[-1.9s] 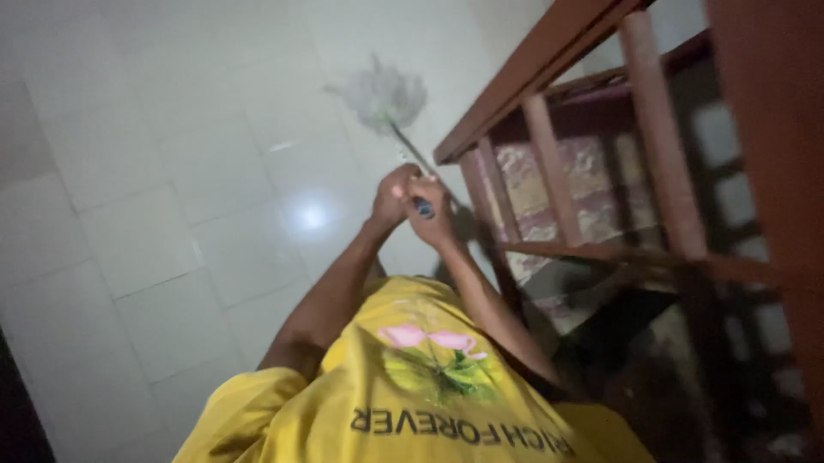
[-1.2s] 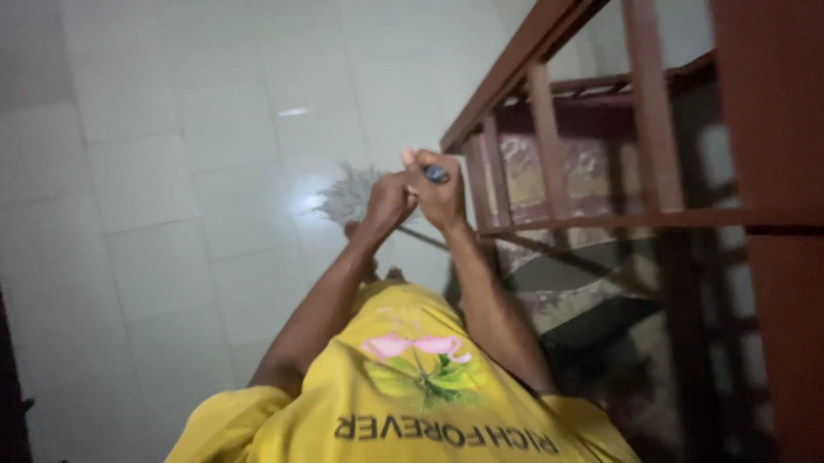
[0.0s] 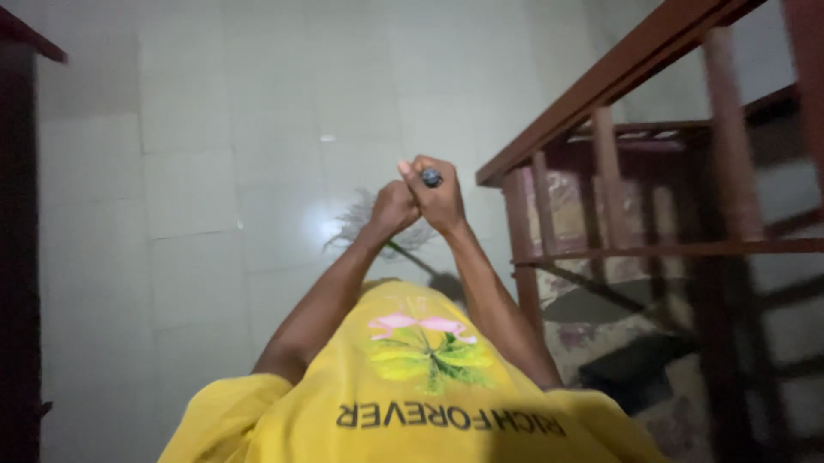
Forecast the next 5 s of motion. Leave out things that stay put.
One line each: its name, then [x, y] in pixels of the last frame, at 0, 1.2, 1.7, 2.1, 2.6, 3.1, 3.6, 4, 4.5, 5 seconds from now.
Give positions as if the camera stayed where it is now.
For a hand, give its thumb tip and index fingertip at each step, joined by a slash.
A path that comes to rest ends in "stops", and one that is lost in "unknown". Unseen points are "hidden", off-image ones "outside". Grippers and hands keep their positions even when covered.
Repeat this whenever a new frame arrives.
grey string mop with long handle: [362, 225] [360, 191] [374, 133] [376, 155] [373, 151] [368, 133] [355, 90] [349, 117] [326, 202] [319, 142]
left hand: [422, 200]/[417, 200] [415, 190]/[412, 186] [418, 189]/[410, 183] [429, 190]/[424, 191] [418, 190]/[418, 178] [407, 184]/[408, 164] [393, 176]/[396, 164] [392, 167]/[386, 154] [376, 169]/[382, 173] [366, 190]/[359, 185]
right hand: [402, 166]/[422, 188] [401, 159]/[414, 182] [391, 198]/[407, 209] [417, 182]/[429, 203] [394, 194]/[406, 204] [391, 184]/[396, 183] [377, 178]/[382, 175] [379, 167]/[383, 164] [357, 160]/[366, 179] [334, 215]/[338, 201]

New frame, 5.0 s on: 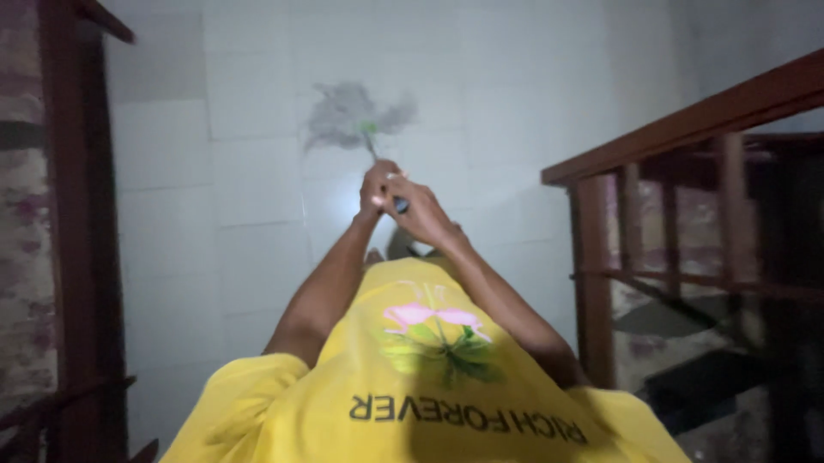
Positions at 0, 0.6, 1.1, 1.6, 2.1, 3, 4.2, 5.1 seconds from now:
grey string mop with long handle: [366, 126] [369, 163] [377, 135] [386, 165] [376, 187] [360, 151] [352, 159] [369, 140]
left hand: [406, 178]/[398, 173] [422, 165]/[424, 176] [404, 186]/[410, 176] [422, 168]/[416, 185] [420, 161]/[416, 164] [404, 166]/[395, 168] [402, 167]/[401, 164] [408, 175]/[404, 176]
right hand: [381, 202]/[384, 187] [419, 164]/[425, 173] [392, 199]/[399, 193] [424, 160]/[430, 183] [412, 140]/[427, 163] [378, 148]/[388, 168] [376, 159]/[394, 172] [391, 171]/[401, 185]

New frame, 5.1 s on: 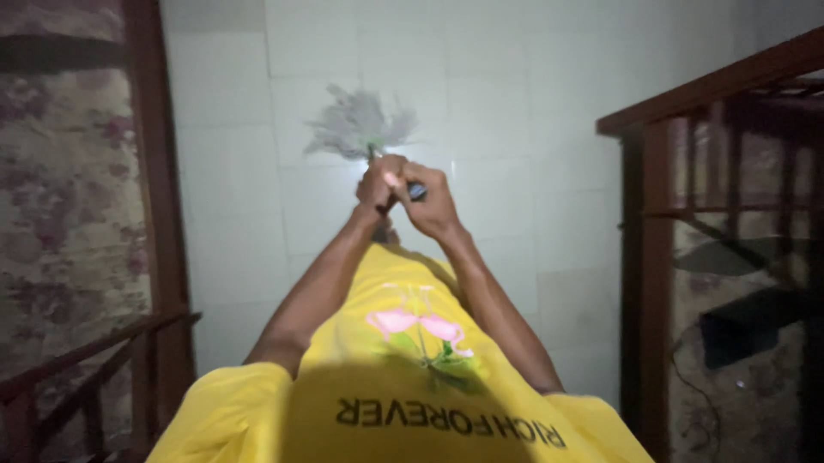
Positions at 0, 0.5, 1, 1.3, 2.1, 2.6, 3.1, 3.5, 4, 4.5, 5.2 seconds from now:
grey string mop with long handle: [369, 140] [361, 151] [365, 165] [387, 180] [358, 184] [355, 187] [359, 156] [360, 178] [360, 164] [359, 136] [353, 170]
left hand: [412, 173]/[407, 173] [404, 118]/[396, 136] [391, 105]/[394, 118] [382, 106]/[375, 115] [409, 156]/[407, 160] [418, 158]/[415, 169] [421, 156]/[423, 157] [426, 160]/[424, 163] [414, 155]/[410, 164] [417, 170]/[409, 171] [410, 172]/[406, 169]
right hand: [390, 177]/[400, 190] [363, 219]/[367, 169] [365, 227]/[373, 180] [395, 211]/[422, 172] [378, 156]/[371, 173] [381, 133]/[402, 163] [383, 158]/[400, 176] [395, 129]/[414, 163] [384, 158]/[395, 174] [388, 178]/[404, 194] [385, 194]/[401, 209]

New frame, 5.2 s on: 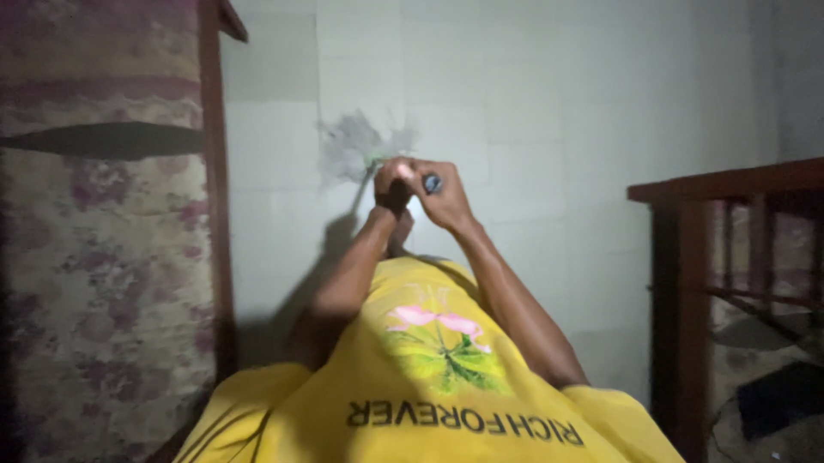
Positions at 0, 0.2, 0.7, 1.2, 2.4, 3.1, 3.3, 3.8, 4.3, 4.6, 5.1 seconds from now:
grey string mop with long handle: [369, 158] [370, 140] [367, 140] [385, 183] [390, 153] [384, 108] [377, 109] [348, 166] [360, 133] [352, 115] [336, 100]
left hand: [420, 169]/[417, 167] [412, 167]/[409, 164] [425, 158]/[424, 161] [441, 166]/[433, 166] [436, 168]/[433, 157] [416, 159]/[409, 160] [405, 163]/[398, 162] [407, 155]/[401, 163] [404, 153]/[399, 158] [398, 148]/[394, 143] [400, 145]/[391, 150]
right hand: [402, 170]/[416, 189] [394, 178]/[410, 189] [411, 155]/[420, 173] [424, 129]/[440, 163] [410, 129]/[427, 157] [377, 157]/[397, 177] [371, 160]/[389, 178] [393, 123]/[405, 157] [383, 144]/[401, 166] [377, 150]/[385, 162] [379, 154]/[392, 167]

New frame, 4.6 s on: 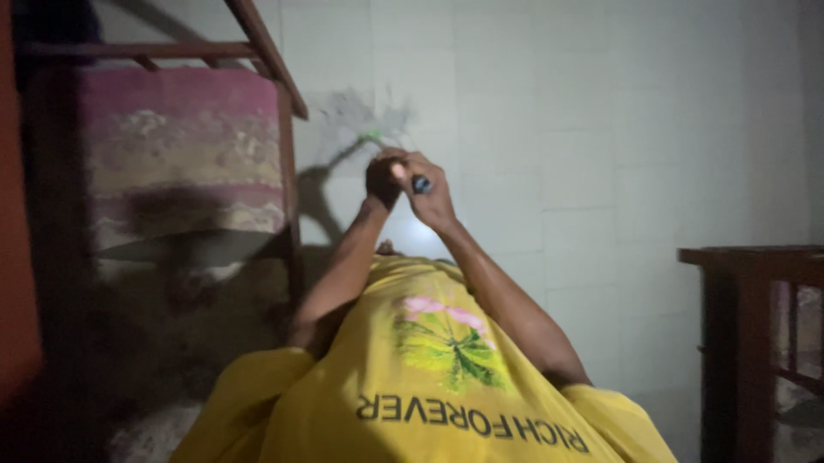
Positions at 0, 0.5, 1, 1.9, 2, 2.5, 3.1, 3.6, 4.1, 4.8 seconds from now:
grey string mop with long handle: [369, 134] [355, 120] [326, 176] [330, 182] [330, 197] [342, 194] [328, 174] [338, 226] [347, 194] [350, 219]
left hand: [411, 166]/[407, 161] [413, 163]/[404, 167] [404, 177]/[399, 180] [404, 195]/[398, 199] [404, 197]/[401, 205] [396, 197]/[389, 197] [398, 199]/[390, 203] [408, 201]/[398, 210] [402, 207]/[396, 203] [403, 207]/[397, 212]
right hand: [394, 169]/[401, 181] [395, 173]/[407, 186] [402, 157]/[407, 185] [389, 182]/[402, 204] [396, 178]/[405, 208] [376, 194]/[389, 213] [378, 198]/[394, 218] [393, 176]/[400, 209] [382, 199]/[395, 220] [389, 184]/[403, 213]

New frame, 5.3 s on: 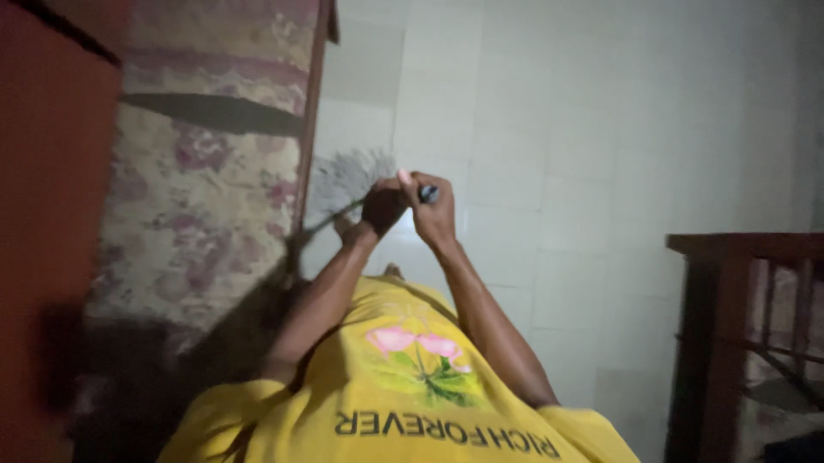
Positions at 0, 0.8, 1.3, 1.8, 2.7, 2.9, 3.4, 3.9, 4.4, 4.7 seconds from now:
grey string mop with long handle: [357, 193] [344, 185] [359, 225] [366, 166] [356, 220] [353, 184] [338, 164] [336, 206] [339, 141] [328, 181]
left hand: [412, 191]/[408, 198] [405, 212]/[399, 212] [415, 211]/[411, 216] [406, 208]/[399, 211] [412, 239]/[414, 231] [401, 221]/[396, 217] [383, 205]/[381, 200] [411, 200]/[413, 203] [401, 191]/[398, 181] [409, 202]/[403, 205]
right hand: [401, 175]/[409, 202] [387, 197]/[399, 218] [400, 201]/[414, 225] [391, 239]/[405, 241] [415, 214]/[420, 236] [387, 239]/[400, 244] [377, 231]/[377, 222] [402, 197]/[408, 210] [391, 212]/[393, 210] [402, 213]/[406, 215]

